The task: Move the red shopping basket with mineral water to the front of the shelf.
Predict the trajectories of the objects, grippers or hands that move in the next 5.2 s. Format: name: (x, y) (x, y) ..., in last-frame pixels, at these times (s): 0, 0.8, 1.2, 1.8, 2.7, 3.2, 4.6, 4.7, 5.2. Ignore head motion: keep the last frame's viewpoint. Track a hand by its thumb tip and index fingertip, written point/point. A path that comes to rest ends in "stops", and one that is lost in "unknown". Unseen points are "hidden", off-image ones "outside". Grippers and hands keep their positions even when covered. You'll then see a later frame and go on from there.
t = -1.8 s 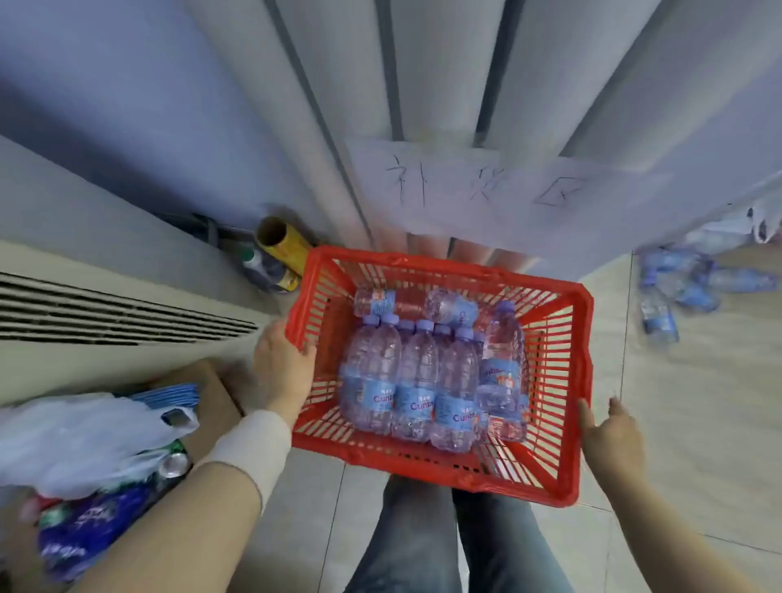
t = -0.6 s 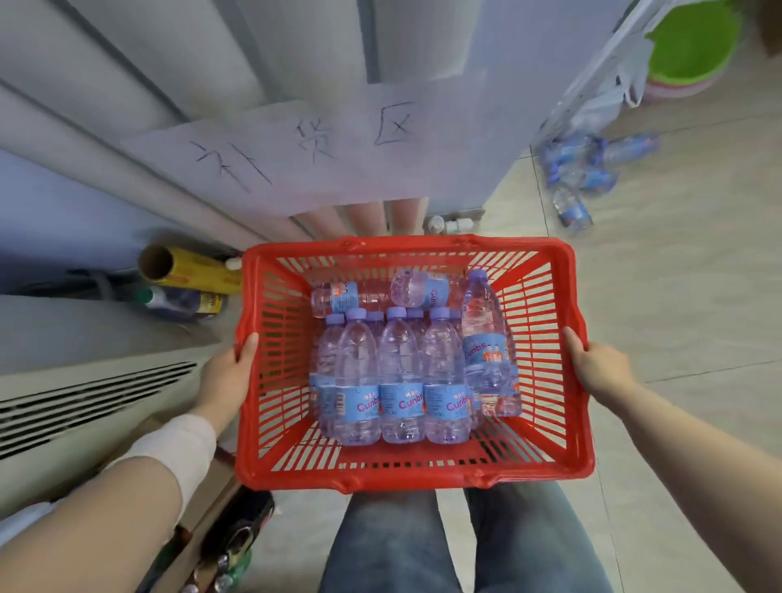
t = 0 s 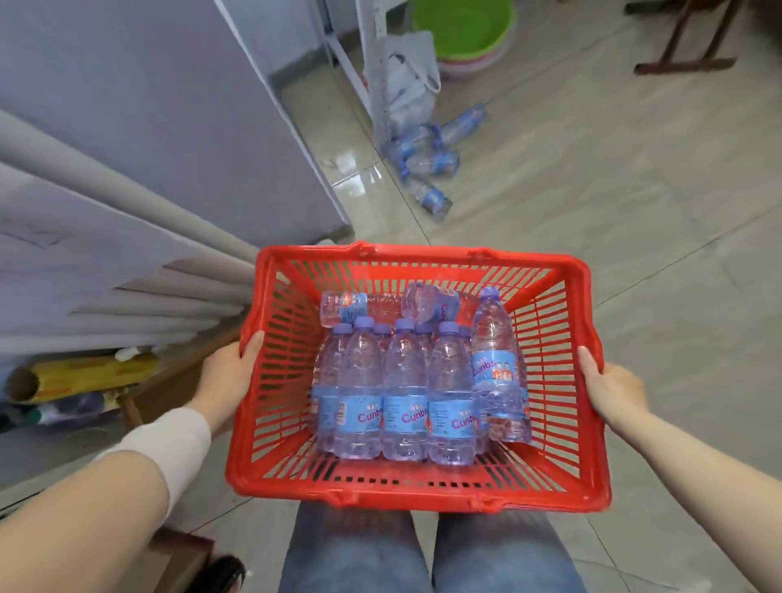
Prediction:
red shopping basket: (422, 377) (683, 240) (769, 173) outside outside (668, 6) (579, 61) (582, 54) (585, 52)
clear water bottle with blue cap and label: (359, 391) (584, 238) (666, 188) (724, 115) (680, 38) (621, 60) (552, 102) (555, 95) (556, 95)
clear water bottle with blue cap and label: (494, 355) (764, 256) outside outside outside outside (603, 37) (606, 31) (599, 46)
clear water bottle with blue cap and label: (404, 393) (623, 262) (700, 210) (768, 124) (713, 28) (646, 49) (570, 93) (573, 86) (563, 101)
clear water bottle with blue cap and label: (451, 396) (688, 277) (778, 218) outside outside (685, 17) (596, 69) (599, 63) (591, 79)
left hand: (262, 329)/(268, 345) (576, 112)/(544, 152) (664, 59)/(621, 101) outside/(664, 42) outside/(613, 12) (569, 21)/(563, 52) (508, 89)/(501, 111) (517, 85)/(499, 103) (565, 88)/(540, 102)
right hand: (582, 345)/(580, 373) outside outside outside outside outside (639, 10)/(650, 22) (640, 8)/(660, 3) (606, 40)/(616, 33)

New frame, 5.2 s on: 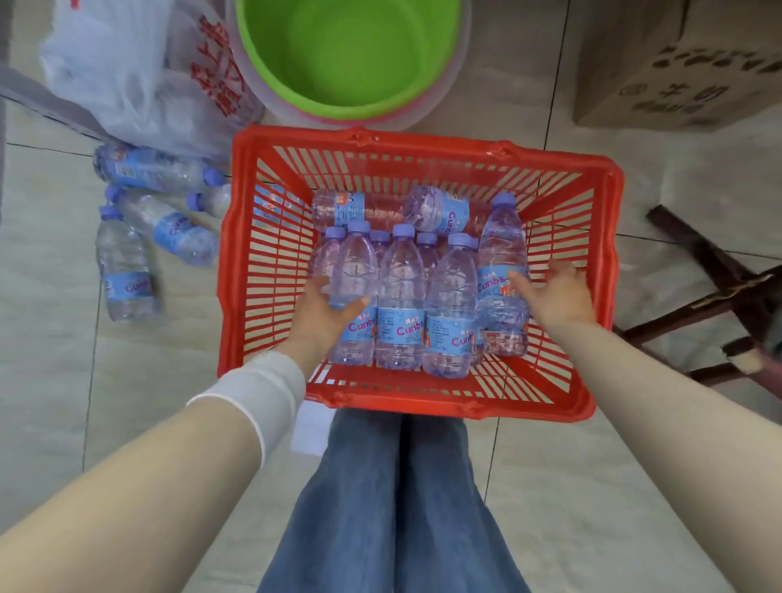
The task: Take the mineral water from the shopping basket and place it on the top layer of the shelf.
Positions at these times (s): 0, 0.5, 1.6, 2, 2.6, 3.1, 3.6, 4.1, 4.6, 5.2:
left hand: (367, 301)/(331, 282) (369, 300)/(358, 296) unknown
right hand: (508, 271)/(550, 265) (482, 259)/(509, 277) unknown

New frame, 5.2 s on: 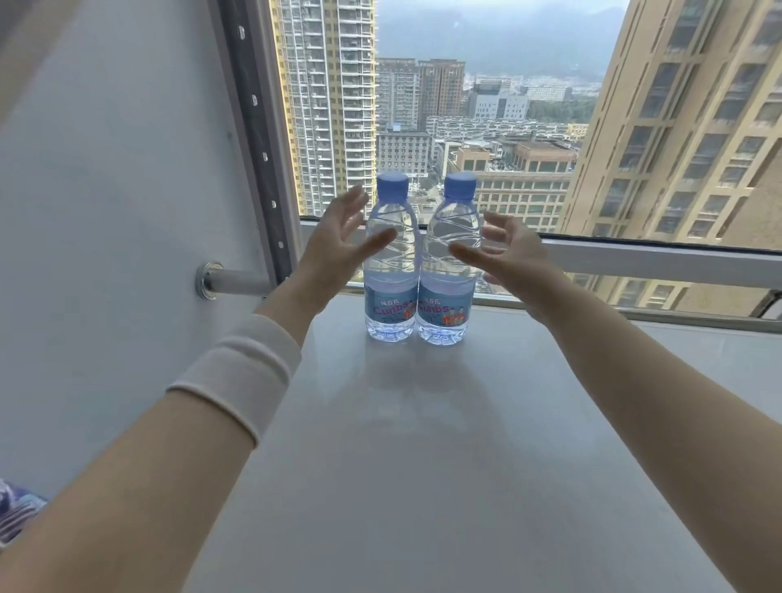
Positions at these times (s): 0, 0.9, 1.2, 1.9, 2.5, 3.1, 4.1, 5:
left hand: (398, 231)/(363, 191) (408, 206)/(397, 171) (406, 208)/(384, 147) outside outside outside outside unknown
right hand: (448, 248)/(480, 217) (441, 197)/(462, 158) (500, 223)/(531, 178) outside outside outside outside unknown

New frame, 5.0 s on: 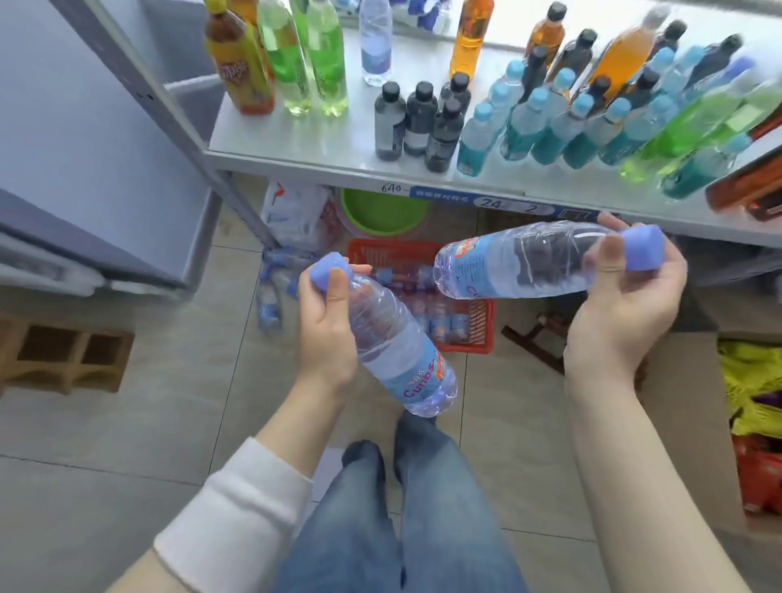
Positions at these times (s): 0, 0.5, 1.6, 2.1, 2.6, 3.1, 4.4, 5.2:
clear water bottle with blue cap and label: (389, 337) (146, 203) outside outside outside outside outside outside
clear water bottle with blue cap and label: (538, 259) (454, 33) outside outside outside outside outside outside

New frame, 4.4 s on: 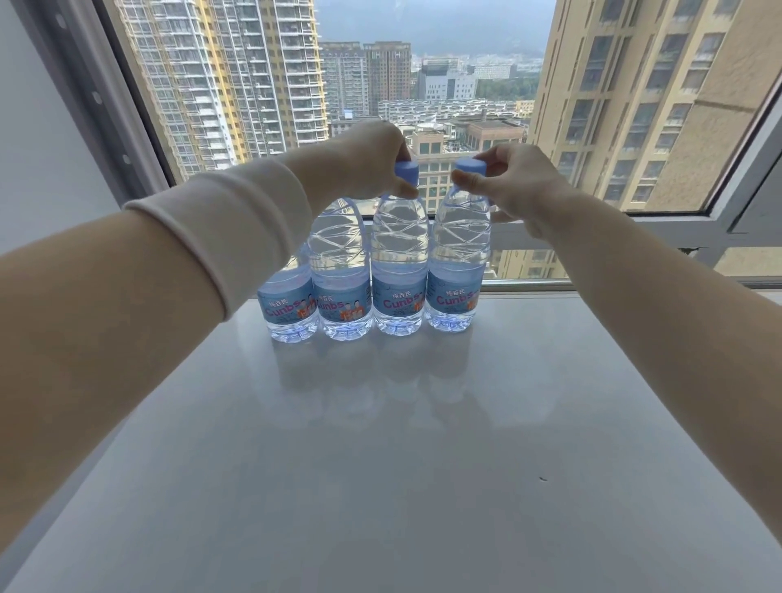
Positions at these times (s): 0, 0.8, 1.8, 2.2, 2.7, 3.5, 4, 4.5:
clear water bottle with blue cap and label: (400, 252) (381, 281) stops
left hand: (421, 194)/(397, 177) (446, 220)/(428, 151) outside outside outside outside outside unknown
right hand: (447, 171)/(462, 166) (502, 206)/(535, 168) outside outside outside outside outside outside

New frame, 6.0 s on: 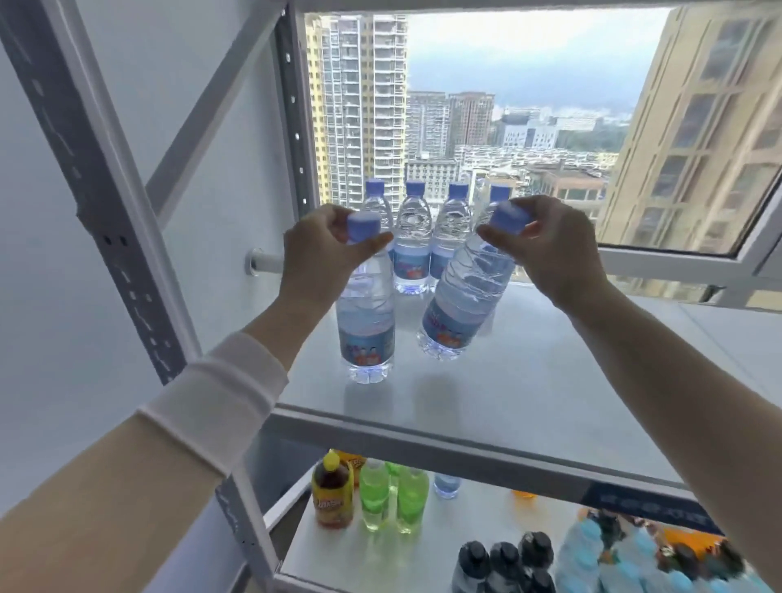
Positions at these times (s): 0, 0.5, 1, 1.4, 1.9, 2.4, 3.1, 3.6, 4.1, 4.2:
clear water bottle with blue cap and label: (365, 301) (369, 258) (372, 253) (374, 247) (374, 249) (375, 251) (375, 252) (369, 243) stops
clear water bottle with blue cap and label: (472, 284) (422, 258) (414, 253) stops
left hand: (392, 230)/(363, 218) (392, 209)/(369, 202) (395, 203)/(372, 200) (396, 201)/(371, 197) (384, 208)/(376, 197) (382, 207)/(374, 197) (384, 208)/(370, 197) (417, 259)/(397, 215) (583, 589)/(555, 495) outside/(575, 557)
right hand: (477, 226)/(504, 205) (410, 214)/(432, 190) (408, 215)/(421, 192) (407, 213)/(419, 191) (404, 209)/(420, 190) (403, 207)/(422, 189) (402, 201)/(427, 182) (471, 281)/(499, 245) outside/(688, 539) outside

